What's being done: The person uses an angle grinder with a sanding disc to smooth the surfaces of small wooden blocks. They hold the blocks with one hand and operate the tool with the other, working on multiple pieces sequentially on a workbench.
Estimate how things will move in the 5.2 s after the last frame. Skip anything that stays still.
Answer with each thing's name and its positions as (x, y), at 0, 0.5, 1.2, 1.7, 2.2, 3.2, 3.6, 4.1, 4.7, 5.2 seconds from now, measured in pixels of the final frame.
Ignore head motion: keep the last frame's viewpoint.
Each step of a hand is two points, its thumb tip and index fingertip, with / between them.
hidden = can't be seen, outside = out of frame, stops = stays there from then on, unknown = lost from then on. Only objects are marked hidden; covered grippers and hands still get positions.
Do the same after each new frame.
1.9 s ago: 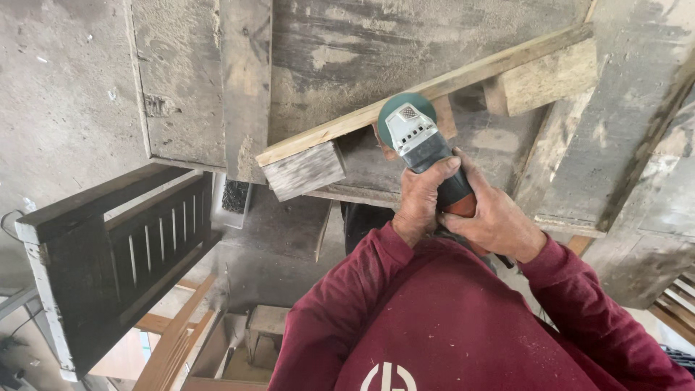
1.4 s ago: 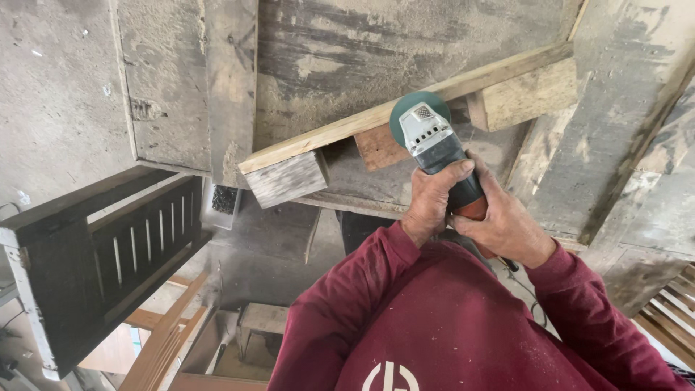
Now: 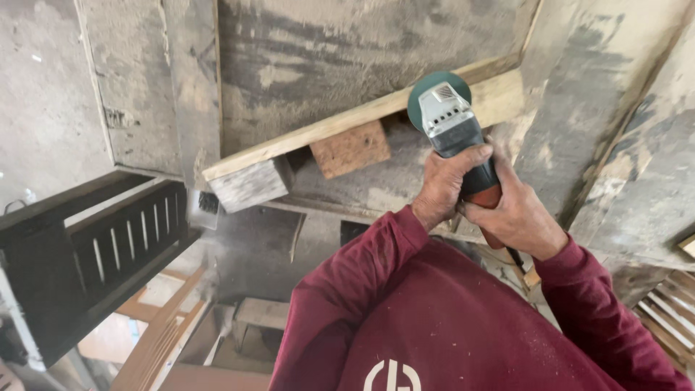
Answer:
angle grinder with green sanding disc: (457, 138) (359, 177) (376, 185) (350, 213) (341, 206) (362, 205) (376, 198) (388, 195) (399, 190) (407, 193)
left hand: (482, 153)/(482, 146) (378, 185)/(383, 178) (399, 193)/(400, 183) (368, 217)/(368, 210) (359, 214)/(360, 204) (383, 211)/(384, 201) (397, 206)/(399, 198) (412, 206)/(412, 199) (423, 200)/(423, 191) (433, 203)/(432, 197)
right hand: (465, 208)/(491, 137) (379, 239)/(391, 171) (386, 247)/(397, 179) (379, 270)/(380, 206) (371, 265)/(370, 202) (382, 265)/(386, 203) (390, 260)/(398, 202) (403, 259)/(417, 202) (414, 254)/(425, 197) (421, 258)/(434, 201)

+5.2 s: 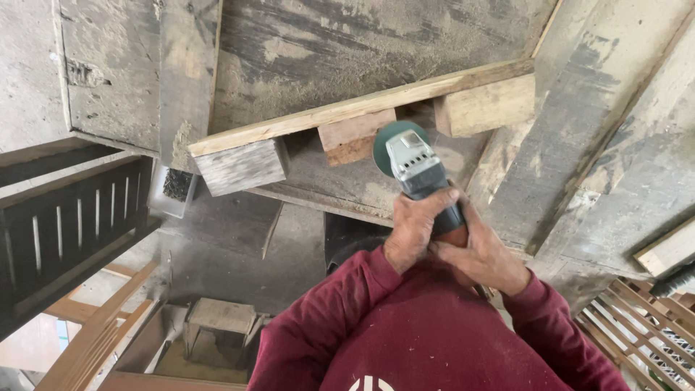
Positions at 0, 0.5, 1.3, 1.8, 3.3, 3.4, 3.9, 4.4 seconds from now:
angle grinder with green sanding disc: (424, 178) (417, 177) (408, 182) (405, 183) (458, 144) (470, 139) (504, 125) (399, 155)
left hand: (453, 190)/(450, 184) (445, 195)/(444, 188) (433, 199)/(433, 190) (432, 189)/(428, 181) (486, 159)/(482, 149) (501, 156)/(495, 146) (531, 144)/(526, 137) (426, 168)/(425, 159)
right hand: (434, 246)/(449, 189) (434, 249)/(442, 195) (424, 253)/(435, 192) (420, 245)/(428, 185) (464, 211)/(487, 149) (475, 209)/(500, 148) (494, 197)/(523, 136) (410, 222)/(429, 159)

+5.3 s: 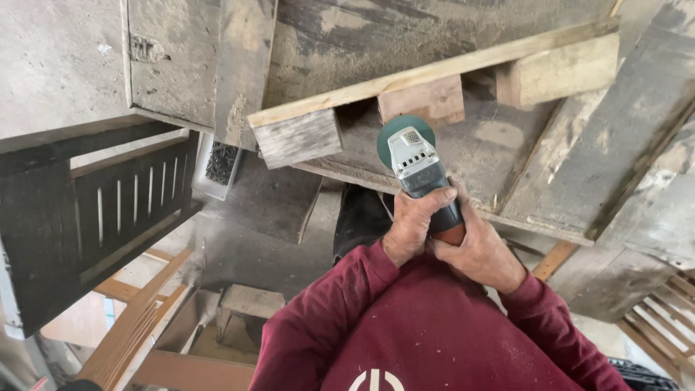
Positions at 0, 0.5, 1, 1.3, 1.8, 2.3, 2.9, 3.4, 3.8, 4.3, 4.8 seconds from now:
angle grinder with green sanding disc: (422, 177) (413, 180) (432, 184) (447, 180) (466, 176) (484, 171) (491, 170) (433, 170) (452, 165) (454, 168) (455, 176)
left hand: (449, 192)/(445, 183) (439, 192)/(435, 183) (459, 196)/(453, 184) (476, 194)/(470, 184) (495, 191)/(488, 180) (513, 188)/(507, 177) (520, 193)/(516, 183) (458, 188)/(456, 178) (476, 184)/(473, 175) (477, 188)/(474, 176) (477, 197)/(475, 188)
right hand: (434, 245)/(454, 175) (433, 245)/(444, 180) (448, 247)/(464, 180) (460, 245)/(477, 181) (472, 240)/(495, 177) (484, 232)/(512, 173) (479, 239)/(512, 190) (434, 235)/(469, 170) (446, 231)/(488, 170) (446, 233)/(489, 173) (444, 242)/(485, 186)

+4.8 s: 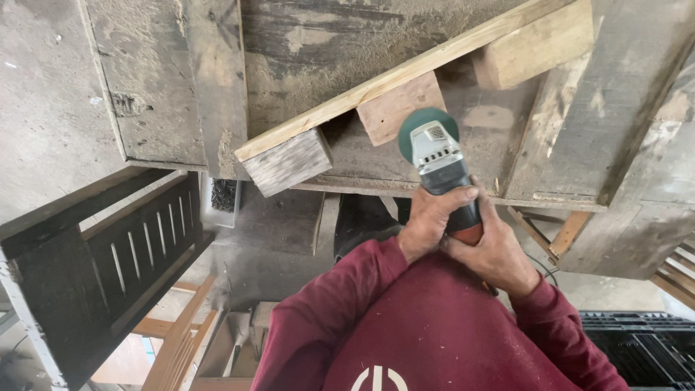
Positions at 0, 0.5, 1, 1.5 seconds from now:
angle grinder with green sanding disc: (444, 174) (435, 181) (414, 150) (501, 93)
left hand: (470, 192)/(467, 182) (464, 186)/(462, 178) (441, 166)/(441, 162) (531, 107)/(526, 101)
right hand: (445, 242)/(477, 178) (438, 243)/(464, 178) (425, 223)/(448, 156) (518, 169)/(544, 89)

